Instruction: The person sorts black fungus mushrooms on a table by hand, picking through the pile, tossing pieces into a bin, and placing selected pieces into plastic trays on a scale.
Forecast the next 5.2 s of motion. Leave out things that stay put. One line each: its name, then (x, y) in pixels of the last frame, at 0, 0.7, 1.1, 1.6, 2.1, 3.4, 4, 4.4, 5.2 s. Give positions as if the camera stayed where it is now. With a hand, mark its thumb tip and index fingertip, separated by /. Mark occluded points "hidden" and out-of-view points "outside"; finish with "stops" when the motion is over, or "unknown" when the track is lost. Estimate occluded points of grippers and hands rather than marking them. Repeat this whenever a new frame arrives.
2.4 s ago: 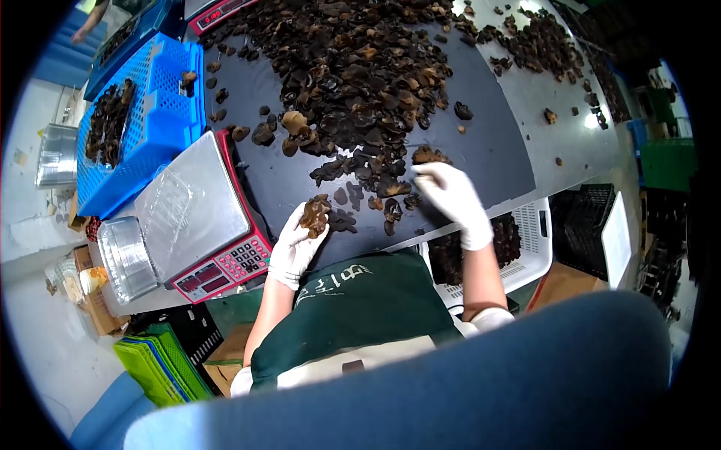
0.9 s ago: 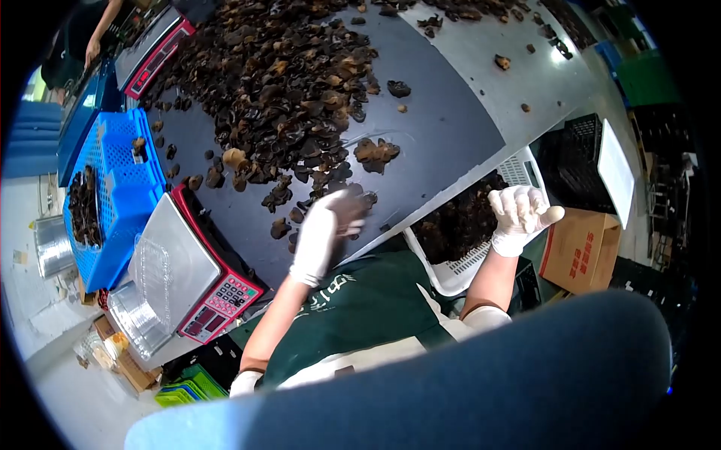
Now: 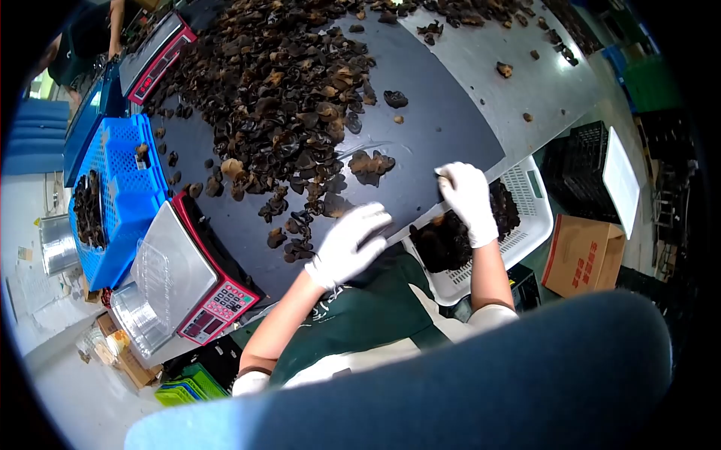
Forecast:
handful of black fungus: (299, 234) (299, 234) (299, 234) (305, 251) (315, 222) (151, 264) (167, 286) (168, 265) (168, 265)
brown fungus clump: (371, 166) (502, 167) hidden hidden hidden hidden hidden hidden hidden
left hand: (378, 242)/(383, 215) (262, 243)/(249, 229) (256, 228)/(238, 217) (297, 259)/(276, 235) (273, 228)/(261, 213) (145, 337)/(145, 328) (143, 320)/(146, 312) (143, 304)/(141, 298) (178, 274)/(153, 249)
right hand: (442, 181)/(442, 177) (508, 179)/(501, 171) (419, 172)/(420, 156) (310, 271)/(279, 236) (306, 228)/(293, 215) (118, 280)/(116, 273) (157, 312)/(135, 295) (153, 281)/(151, 275) (315, 258)/(314, 246)

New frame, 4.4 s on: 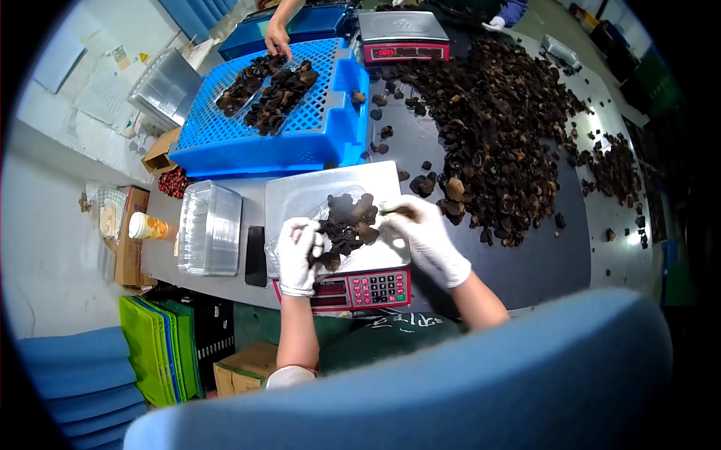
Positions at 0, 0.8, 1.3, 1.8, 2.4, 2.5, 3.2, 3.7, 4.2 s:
left hand: (310, 227)/(308, 220) (373, 231)/(371, 189) (480, 239)/(489, 216) (493, 283)/(504, 268) (478, 265)/(488, 244) (489, 271)/(499, 252) (545, 321)/(558, 314) (547, 318)/(557, 312) (548, 308)/(555, 302)
right hand: (391, 220)/(385, 212) (492, 294)/(495, 286) (565, 316)/(570, 313) (550, 281)/(553, 274) (525, 283)/(533, 261) (527, 300)/(539, 279) (515, 362)/(528, 351) (517, 361)/(527, 353) (520, 349)/(526, 342)

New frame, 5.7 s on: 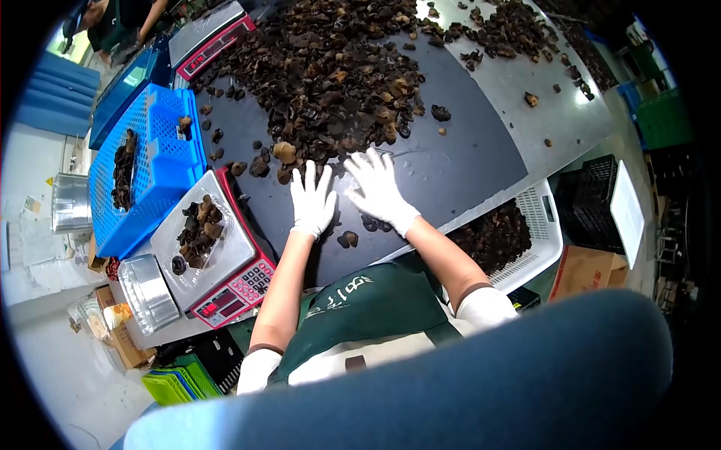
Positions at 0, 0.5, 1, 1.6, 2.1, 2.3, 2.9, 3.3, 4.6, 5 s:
handful of black fungus: hidden (336, 209) (336, 209) (336, 209) (336, 209) (336, 209) (336, 209) (336, 209) (348, 231) (347, 227)
dark fungus clump: (376, 223) (376, 223) (371, 214) (462, 194) hidden hidden hidden hidden hidden hidden
left hand: (331, 195)/(326, 170) (334, 263)/(307, 232) (323, 207)/(315, 191) (423, 199)/(425, 161) (290, 208)/(287, 197) (292, 224)/(288, 214) (305, 231)/(301, 221) (304, 219)/(300, 215) (338, 244)/(314, 207) (347, 233)/(321, 204)
right hand: (349, 194)/(349, 164) (391, 245)/(392, 205) (371, 196)/(367, 181) (471, 209)/(466, 221) (384, 225)/(387, 219) (387, 217)/(386, 213) (355, 192)/(353, 190) (362, 183)/(362, 183) (371, 222)/(360, 209) (359, 257)/(345, 210)

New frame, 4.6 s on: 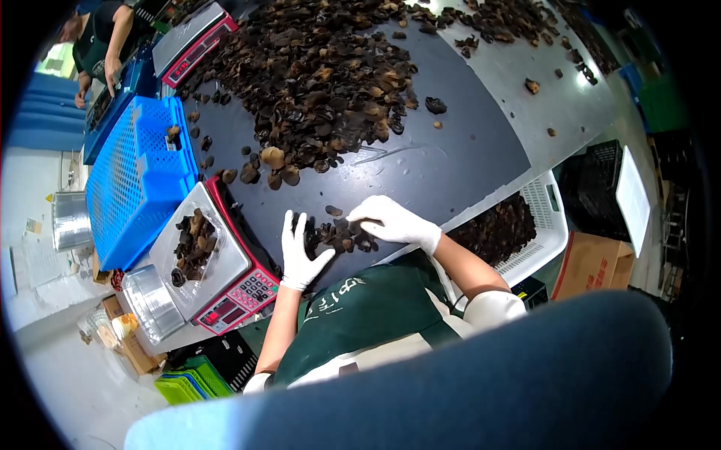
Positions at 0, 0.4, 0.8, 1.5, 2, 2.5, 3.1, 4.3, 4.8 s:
handful of black fungus: (342, 236) (341, 231) (341, 226) (200, 231) (192, 258) (192, 273) (199, 263) hidden hidden
left hand: (333, 250)/(305, 215) (341, 239)/(313, 210) (281, 239)/(274, 223) (190, 295)/(169, 293) (168, 280)/(158, 276) (173, 304)/(166, 301) (310, 287)/(306, 270) (323, 241)/(322, 235) (249, 287)/(244, 280)
right hand: (365, 228)/(352, 215) (355, 262)/(337, 217) (327, 238)/(319, 228) (160, 232)/(163, 236) (144, 283)/(146, 276) (166, 295)/(151, 287) (400, 259)/(408, 254) (314, 175)/(317, 169) (284, 185)/(278, 178)

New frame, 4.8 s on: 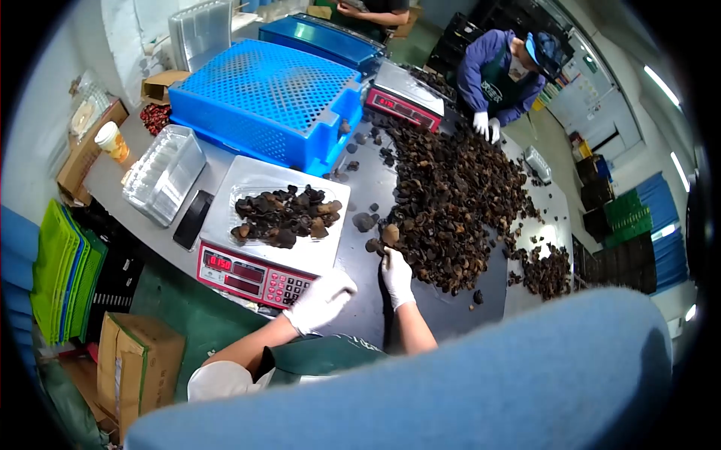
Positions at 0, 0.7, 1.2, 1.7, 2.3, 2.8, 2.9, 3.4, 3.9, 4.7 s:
clear plastic tray: (284, 216) (284, 216) (284, 216) (284, 216) (284, 216) (284, 216) (284, 216) (282, 217) (297, 221) (297, 118)
left hand: (344, 295)/(348, 288) (256, 206)/(264, 194) (207, 201)/(207, 184) (231, 210)/(228, 189) (284, 232)/(290, 187) (246, 204)/(245, 172) (233, 201)/(230, 174) (251, 237)/(241, 194) (242, 240)/(238, 216) (242, 118)/(243, 109)
right hand: (384, 257)/(387, 249) (295, 213)/(288, 202) (303, 281)/(296, 277) (282, 326)/(279, 325) (310, 227)/(311, 198) (385, 235)/(385, 221) (392, 240)/(388, 225) (304, 205)/(298, 185) (356, 229)/(362, 214) (332, 133)/(340, 128)

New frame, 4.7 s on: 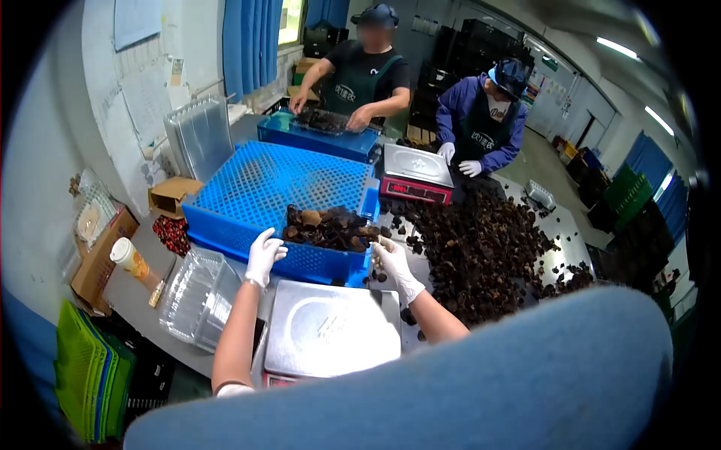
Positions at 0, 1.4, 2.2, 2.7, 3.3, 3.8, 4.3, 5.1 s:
clear plastic tray: (328, 229) (290, 179) stops
clear plastic tray: (201, 296) (326, 327) (410, 343) stops
left hand: (277, 241)/(273, 229) (287, 343)/(281, 334) (459, 321)/(460, 305) (458, 388)/(466, 378) (461, 343)/(464, 328) (439, 387)/(448, 367) (435, 376)/(433, 359) (448, 384)/(452, 369)
right hand: (372, 244)/(374, 235) (431, 403)/(425, 396) (537, 383)/(548, 376) (496, 342)/(498, 334) (550, 387)/(547, 381) (460, 369)/(470, 349) (497, 351)/(505, 339) (472, 379)/(476, 365)

